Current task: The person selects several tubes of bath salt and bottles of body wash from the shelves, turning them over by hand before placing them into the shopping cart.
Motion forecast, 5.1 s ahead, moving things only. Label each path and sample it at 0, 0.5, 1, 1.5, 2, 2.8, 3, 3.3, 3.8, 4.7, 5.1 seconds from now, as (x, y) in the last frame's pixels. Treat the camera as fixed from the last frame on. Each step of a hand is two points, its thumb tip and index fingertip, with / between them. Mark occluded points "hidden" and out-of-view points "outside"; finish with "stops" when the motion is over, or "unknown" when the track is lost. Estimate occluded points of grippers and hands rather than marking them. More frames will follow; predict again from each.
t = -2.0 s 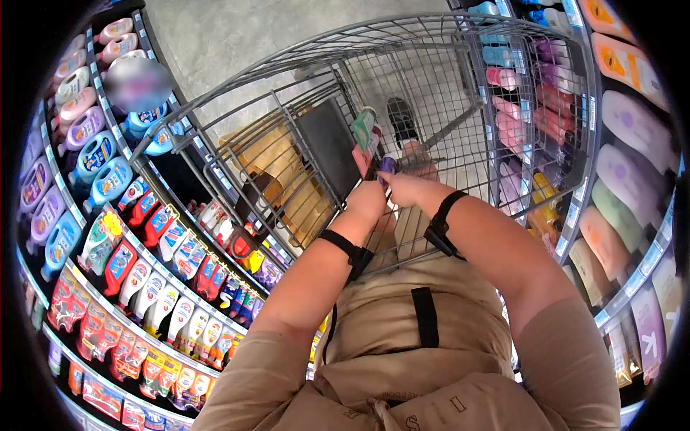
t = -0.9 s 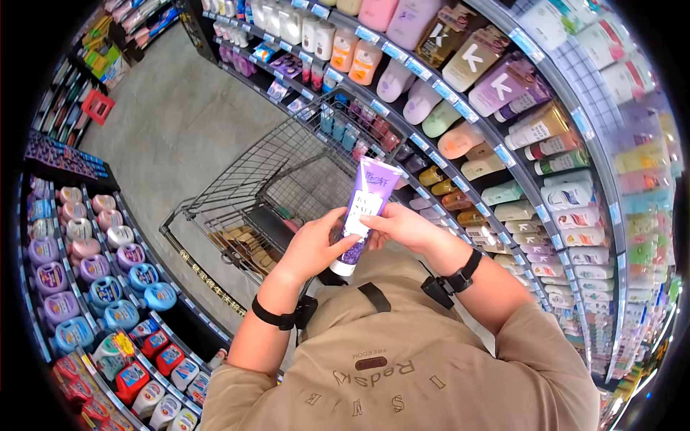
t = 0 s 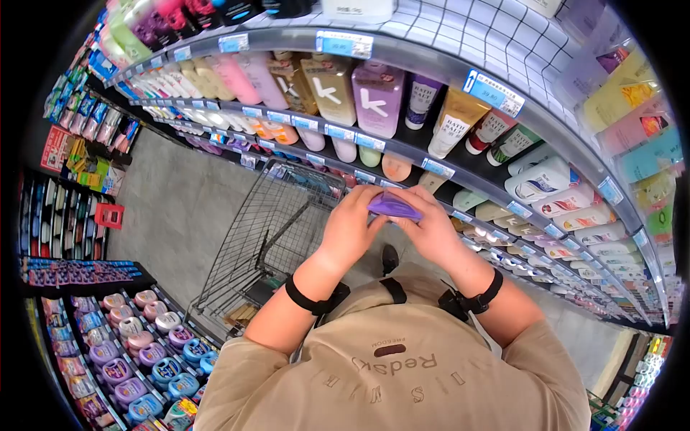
purple bath salt tube: (392, 208) (424, 144) (416, 116) (418, 117) (426, 114) (424, 106) (423, 106) stops
left hand: (381, 211)/(382, 187) (407, 150)/(413, 128) (419, 130)/(409, 114) (420, 135)/(402, 116) (430, 136)/(405, 105) (426, 131)/(400, 108) (425, 132)/(399, 112) (426, 134)/(399, 118) (419, 138)/(397, 123) (248, 283)/(250, 285) (240, 346)/(238, 347)
right hand: (396, 217)/(394, 190) (438, 185)/(437, 133) (440, 175)/(442, 117) (444, 172)/(444, 119) (452, 190)/(438, 142) (446, 138)/(454, 131) (449, 140)/(453, 135) (451, 141)/(456, 140) (451, 144)/(456, 143) (386, 215)/(389, 211) (311, 289)/(311, 282)

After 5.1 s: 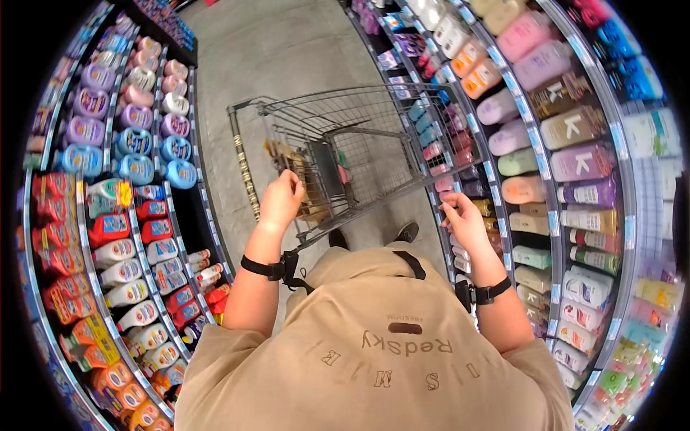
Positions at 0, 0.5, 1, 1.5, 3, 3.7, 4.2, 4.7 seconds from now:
pink bath salt tube: (343, 175) (343, 175) (343, 175) (343, 177) (468, 221) (581, 279) (590, 258) (589, 251)
left hand: (300, 181)/(294, 180) (290, 194)/(283, 194) (341, 173)/(331, 173) (349, 173)/(342, 185) (454, 236)/(448, 220) (567, 270)/(589, 258) (575, 256)/(592, 240) (575, 253)/(592, 234)
right hand: (444, 204)/(444, 198) (399, 193)/(398, 188) (365, 165)/(363, 168) (349, 182)/(348, 176) (464, 227)/(462, 218) (574, 279)/(591, 270) (586, 256)/(594, 253) (583, 249)/(589, 248)

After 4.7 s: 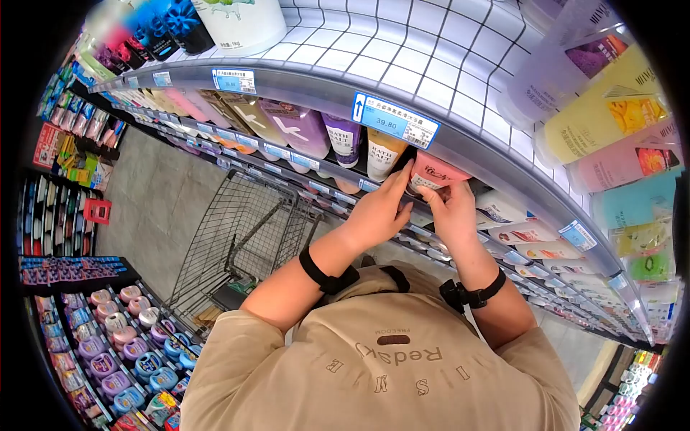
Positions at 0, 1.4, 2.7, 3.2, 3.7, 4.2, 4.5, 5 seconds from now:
green bath salt tube: (245, 286) (245, 286) (245, 286) (243, 285) (248, 283) (227, 310) (210, 321) (217, 337)
left hand: (409, 205)/(408, 158) (250, 287)/(246, 265) (212, 321)/(210, 313) (237, 285)/(238, 292) (237, 290)/(242, 294) (199, 314)/(204, 313) (192, 344)/(191, 335) (212, 360)/(208, 348)
right hand: (417, 187)/(431, 170) (396, 210)/(423, 197) (220, 294)/(229, 297) (249, 290)/(248, 281) (253, 284)/(253, 274) (233, 314)/(233, 305) (206, 339)/(213, 332) (213, 356)/(214, 345)

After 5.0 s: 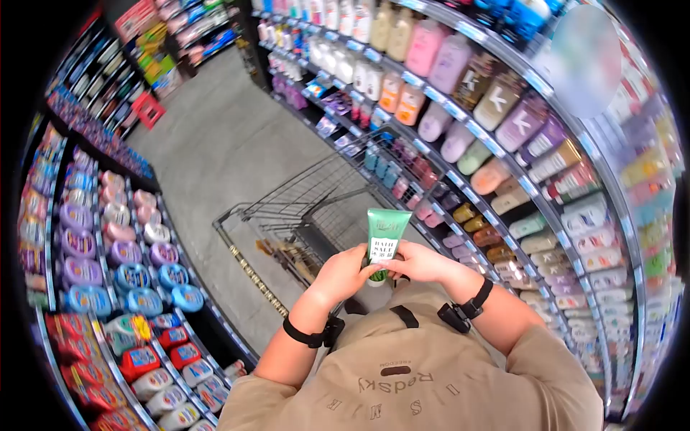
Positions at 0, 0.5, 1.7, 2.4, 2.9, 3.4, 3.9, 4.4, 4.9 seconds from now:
pink bath salt tube: (569, 180) (569, 180) (569, 180) (569, 180) (569, 180) (569, 180) (570, 186) (574, 192) (572, 195)
green bath salt tube: (384, 244) (476, 250) (577, 220) (577, 198) (584, 202) stops
left hand: (379, 264)/(370, 252) (462, 258)/(461, 245) (567, 213)/(578, 206) (571, 202)/(567, 197) (581, 197)/(583, 183) (590, 181)/(596, 178) (583, 176)/(588, 175) (593, 187)/(596, 180) (596, 189)/(598, 185)
right hand: (381, 261)/(375, 252) (465, 262)/(464, 249) (575, 225)/(583, 208) (580, 223)/(586, 205) (580, 224)/(585, 206) (580, 229)/(586, 209) (578, 247)/(582, 229) (583, 260)/(587, 247) (579, 277)/(582, 266)

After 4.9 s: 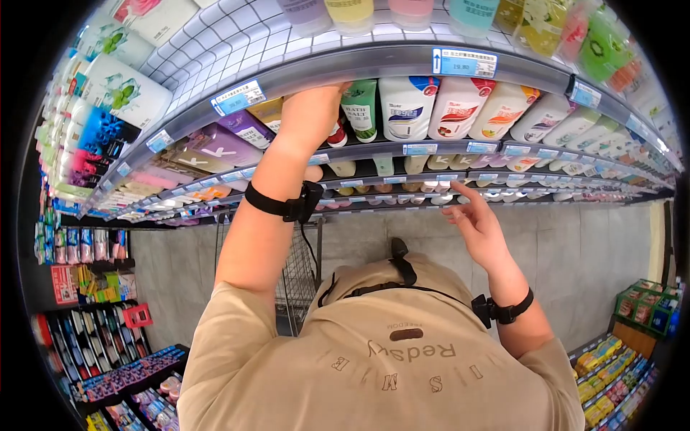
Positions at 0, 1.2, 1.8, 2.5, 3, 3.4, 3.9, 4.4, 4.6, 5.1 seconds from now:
pink bath salt tube: (336, 129) (334, 125) (326, 120) (329, 120) (322, 117) stops
gray wire shopping cart: (270, 278) (270, 278) (270, 278) (270, 278) (270, 278) (270, 278) (270, 278) (270, 278) (237, 311) (250, 342)
left hand: (348, 82)/(351, 68) (337, 82)/(333, 70) (318, 93)/(316, 81) (327, 79)/(325, 69) (316, 91)/(316, 78) (296, 97)/(305, 85) (311, 94)/(316, 77) (302, 203)/(304, 187) (288, 290)/(281, 278) (312, 349)/(300, 340)
right hand: (456, 211)/(455, 183) (462, 184)/(459, 163) (448, 179)/(442, 160) (460, 179)/(456, 161) (460, 178)/(456, 161) (458, 175)/(453, 158) (464, 182)/(459, 163) (444, 192)/(436, 176) (415, 204)/(404, 191) (330, 284)/(324, 277)

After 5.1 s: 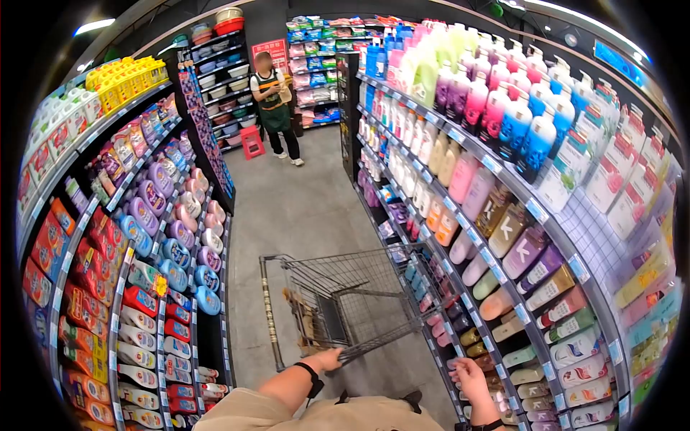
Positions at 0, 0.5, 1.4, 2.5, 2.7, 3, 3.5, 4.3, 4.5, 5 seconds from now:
white body wash bottle with blue cap: (576, 349) (576, 349) (576, 349) (576, 349) (576, 349) (580, 350) (569, 361) (554, 382) (538, 396) (505, 418)
gray wire shopping cart: (340, 302) (337, 313) (369, 331) stops
left hand: (341, 362)/(343, 348) (344, 373)/(346, 354) (358, 405)/(361, 383) (421, 383)/(417, 376) (509, 363)/(512, 355) (584, 349)/(596, 342) (578, 354)/(593, 343) (565, 378)/(573, 364) (551, 392)/(557, 380) (537, 421)/(540, 408)
right hand: (458, 365)/(457, 358) (435, 428)/(437, 422) outside outside (545, 430)/(545, 424) (581, 387)/(586, 375) (582, 374)/(596, 355) (569, 379)/(577, 365) (550, 397)/(552, 388) outside/(504, 422)

